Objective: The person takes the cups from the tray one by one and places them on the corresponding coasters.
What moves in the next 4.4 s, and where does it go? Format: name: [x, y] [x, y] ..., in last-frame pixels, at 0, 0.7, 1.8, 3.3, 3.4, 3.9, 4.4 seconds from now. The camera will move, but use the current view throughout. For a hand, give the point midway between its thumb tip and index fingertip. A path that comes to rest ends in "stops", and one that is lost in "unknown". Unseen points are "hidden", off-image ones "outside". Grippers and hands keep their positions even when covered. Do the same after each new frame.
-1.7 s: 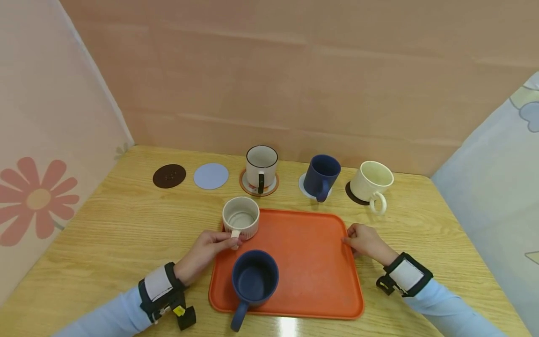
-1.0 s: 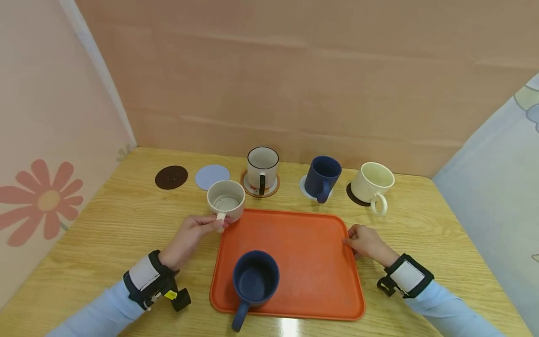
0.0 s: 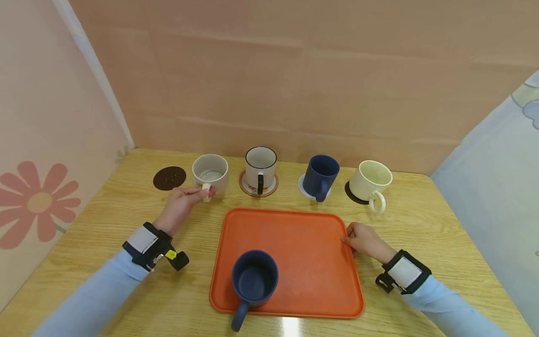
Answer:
left hand: [213, 192] [207, 180] [206, 180] [225, 268] [226, 273] [228, 299] [234, 320]

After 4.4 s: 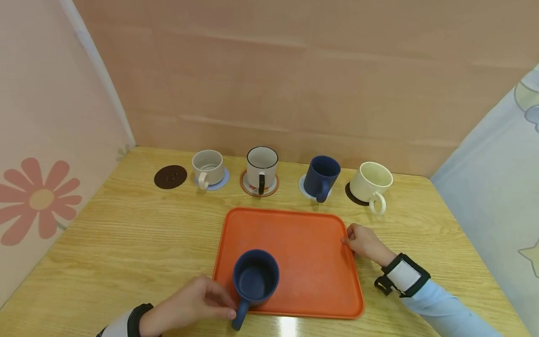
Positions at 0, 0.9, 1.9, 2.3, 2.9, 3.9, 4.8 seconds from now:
wide dark blue mug: [256, 278] [256, 278] [256, 278] [256, 277] [256, 268] [225, 223] [192, 203]
left hand: [236, 319] [246, 332] [253, 329] [250, 333] [250, 317] [226, 264] [189, 238]

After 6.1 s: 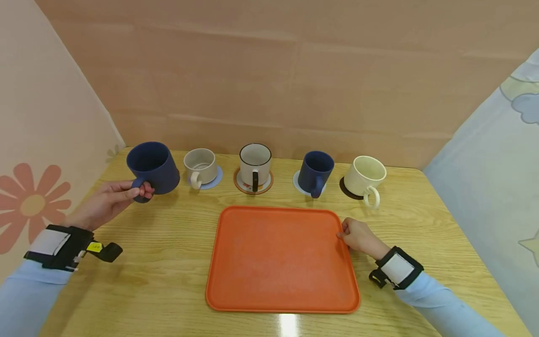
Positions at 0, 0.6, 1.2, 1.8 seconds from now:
left hand: [142, 192] [141, 178] [142, 172] [148, 171]

